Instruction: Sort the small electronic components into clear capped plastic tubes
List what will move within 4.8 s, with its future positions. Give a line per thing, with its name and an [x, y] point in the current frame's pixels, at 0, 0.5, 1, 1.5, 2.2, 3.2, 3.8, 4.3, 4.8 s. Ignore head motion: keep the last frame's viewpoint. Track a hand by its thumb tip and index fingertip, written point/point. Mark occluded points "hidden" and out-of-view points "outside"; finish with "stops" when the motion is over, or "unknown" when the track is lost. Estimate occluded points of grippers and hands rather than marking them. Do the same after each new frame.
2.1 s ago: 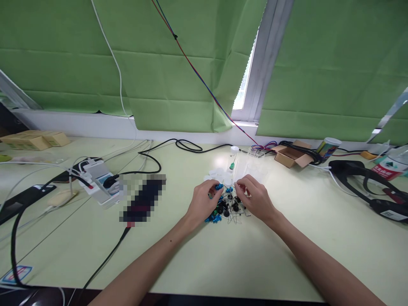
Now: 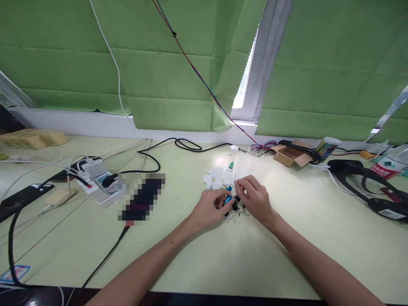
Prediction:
blue disc component with wire leads: [228, 200] [227, 198] [227, 197] [226, 193] [221, 189] [224, 188] [222, 187] [216, 183] [217, 184]
left hand: [233, 201]/[232, 201] [232, 200]/[232, 199] [232, 198]/[233, 198] [230, 195]/[230, 195] [228, 191]/[226, 188] [231, 192]/[231, 188] [230, 191]/[229, 188] [223, 185]/[222, 183] [224, 186]/[224, 183]
right hand: [238, 184]/[236, 187] [239, 184]/[237, 186] [238, 184]/[236, 187] [238, 185]/[236, 188] [237, 184]/[235, 187] [236, 184]/[232, 181] [236, 184]/[232, 178] [231, 203]/[231, 207] [232, 206]/[230, 212]

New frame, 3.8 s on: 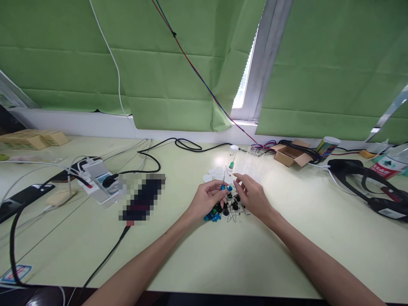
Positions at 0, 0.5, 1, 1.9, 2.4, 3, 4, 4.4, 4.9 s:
blue disc component with wire leads: [222, 187] [217, 183] [217, 184] [219, 184] [219, 185] [219, 186] [225, 196] stops
left hand: [230, 191]/[229, 188] [223, 185]/[222, 182] [224, 186]/[224, 183] [226, 187]/[225, 184] [226, 187]/[225, 186] [227, 187]/[226, 186] [230, 187]/[231, 195] stops
right hand: [236, 184]/[232, 177] [232, 202]/[231, 206] [232, 205]/[231, 212] [233, 207]/[231, 213] [232, 207]/[230, 213] [232, 199]/[231, 204] [230, 190]/[229, 194] stops

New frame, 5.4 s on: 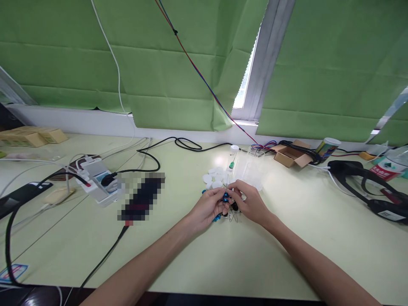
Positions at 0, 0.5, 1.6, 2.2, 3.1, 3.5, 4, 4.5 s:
blue disc component with wire leads: [226, 197] [225, 197] [227, 199] [227, 198] [226, 197] [225, 196] [221, 192] [219, 190]
left hand: [228, 189]/[232, 195] [229, 191]/[231, 193] [230, 190]/[231, 197] [229, 190]/[230, 197] [231, 187]/[232, 196] [231, 187]/[231, 193] [224, 181]/[226, 189] [223, 181]/[224, 188]
right hand: [230, 190]/[227, 193] [229, 191]/[226, 193] [225, 190]/[229, 192] [226, 189]/[229, 192] [230, 184]/[232, 191] [234, 182]/[235, 190] [236, 185]/[233, 189] [240, 194]/[241, 205]

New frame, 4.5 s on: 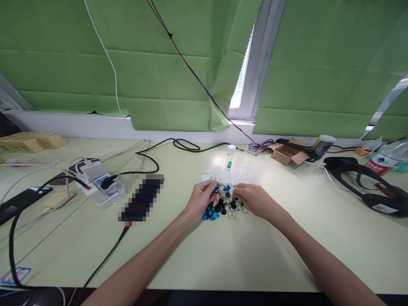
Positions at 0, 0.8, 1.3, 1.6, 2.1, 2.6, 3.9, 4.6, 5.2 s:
tiny thin wire-lead component: hidden hidden hidden [236, 196] [233, 188] [236, 180] [230, 182] stops
left hand: [220, 181]/[222, 187] [222, 181]/[223, 188] [221, 182]/[223, 189] [222, 182]/[224, 189] [222, 183]/[224, 190] [225, 185]/[227, 192] [226, 185]/[226, 195] [225, 185]/[226, 193] [224, 185]/[225, 191]
right hand: [237, 193]/[239, 203] [243, 199]/[243, 202] [243, 198]/[241, 202] [242, 197]/[240, 201] [235, 188]/[235, 191] [235, 182]/[236, 186] [231, 183]/[233, 188] stops

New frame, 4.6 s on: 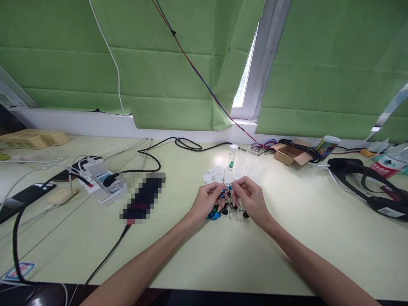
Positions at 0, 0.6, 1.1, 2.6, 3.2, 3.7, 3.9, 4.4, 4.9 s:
tiny thin wire-lead component: [233, 181] [232, 182] [232, 182] [226, 188] stops
right hand: [233, 183]/[235, 190] [233, 183]/[236, 190] [234, 183]/[235, 189] [230, 191]/[229, 198] [228, 193]/[227, 197] [229, 191]/[228, 195] [232, 187]/[231, 191] [231, 189]/[227, 184] [232, 192]/[229, 191]

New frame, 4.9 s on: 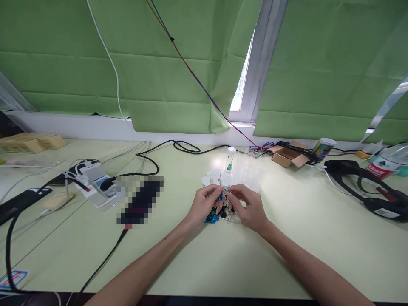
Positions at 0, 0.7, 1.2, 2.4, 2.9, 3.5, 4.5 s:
blue disc component with wire leads: [220, 198] [218, 195] [218, 191] [216, 190] [215, 190] [216, 189] [219, 189]
left hand: [225, 186]/[226, 195] [222, 184]/[222, 192] [226, 191]/[222, 192] [224, 189]/[225, 191] [223, 187]/[222, 192] [224, 190]/[222, 185] [224, 191]/[227, 186]
right hand: [230, 195]/[227, 194] [231, 192]/[229, 197] [233, 187]/[232, 193] [232, 186]/[229, 187] [232, 186]/[226, 186] [233, 185]/[228, 188] [236, 184]/[230, 187]

